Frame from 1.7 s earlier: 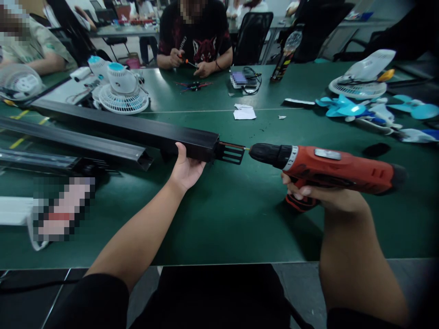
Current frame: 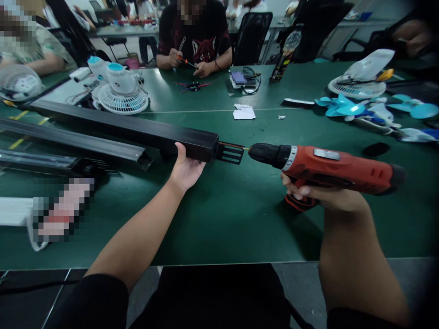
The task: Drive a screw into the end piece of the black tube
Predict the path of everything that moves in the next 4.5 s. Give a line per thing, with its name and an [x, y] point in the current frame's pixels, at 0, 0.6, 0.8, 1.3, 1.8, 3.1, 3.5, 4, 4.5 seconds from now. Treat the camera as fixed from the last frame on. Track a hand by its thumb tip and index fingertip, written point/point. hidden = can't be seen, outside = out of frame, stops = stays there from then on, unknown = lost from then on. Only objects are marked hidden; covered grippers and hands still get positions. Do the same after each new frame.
right hand: [290, 188]/[285, 178] [290, 189]/[285, 179] [291, 188]/[285, 178] [294, 187]/[284, 179] [294, 188]/[283, 179] [300, 190]/[285, 174] [298, 194]/[281, 181] [292, 189]/[284, 179] [291, 187]/[283, 177]

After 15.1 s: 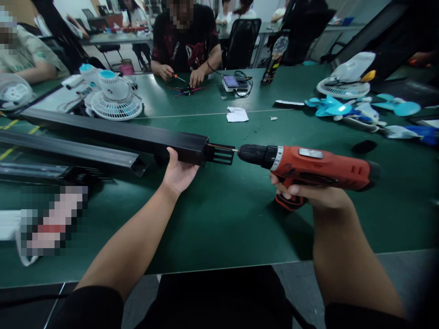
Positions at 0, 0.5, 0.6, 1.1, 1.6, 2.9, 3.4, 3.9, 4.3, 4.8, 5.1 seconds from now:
red and black cordless drill: [305, 167] [305, 167] [304, 167] [305, 168] [303, 167] [306, 176] [307, 174] [304, 175] [299, 189] [310, 177] [305, 174]
right hand: [282, 188]/[274, 177] [281, 188]/[274, 178] [281, 188]/[274, 176] [281, 188]/[274, 178] [276, 188]/[272, 178] [278, 192]/[281, 187] [281, 195]/[266, 183] [277, 190]/[275, 158] [278, 195]/[267, 159] [288, 201]/[273, 171] [305, 191]/[277, 177]

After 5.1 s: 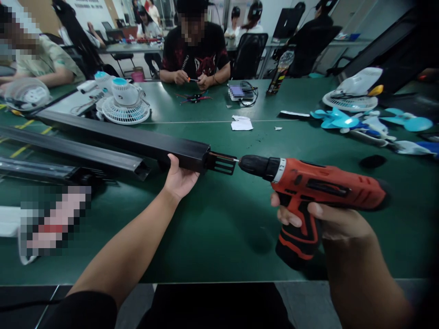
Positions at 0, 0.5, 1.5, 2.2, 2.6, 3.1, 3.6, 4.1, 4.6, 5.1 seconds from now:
red and black cordless drill: [307, 189] [304, 190] [297, 191] stops
right hand: [306, 207]/[279, 190] [328, 193]/[269, 203] [318, 186]/[276, 195] [324, 192]/[272, 186] [318, 191]/[271, 192] [315, 190]/[274, 185] [314, 189]/[271, 186] [315, 189]/[274, 181] [315, 190]/[274, 183] [314, 190]/[271, 184]

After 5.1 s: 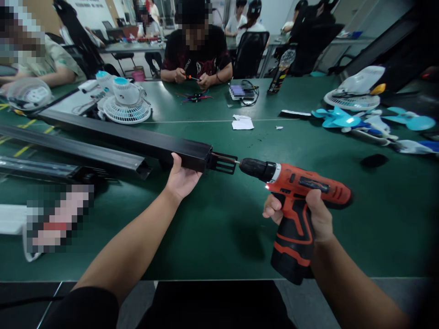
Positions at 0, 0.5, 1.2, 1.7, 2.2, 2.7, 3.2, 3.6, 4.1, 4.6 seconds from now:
right hand: [315, 189]/[272, 183] [316, 189]/[271, 183] [322, 188]/[277, 186] [319, 187]/[282, 203] stops

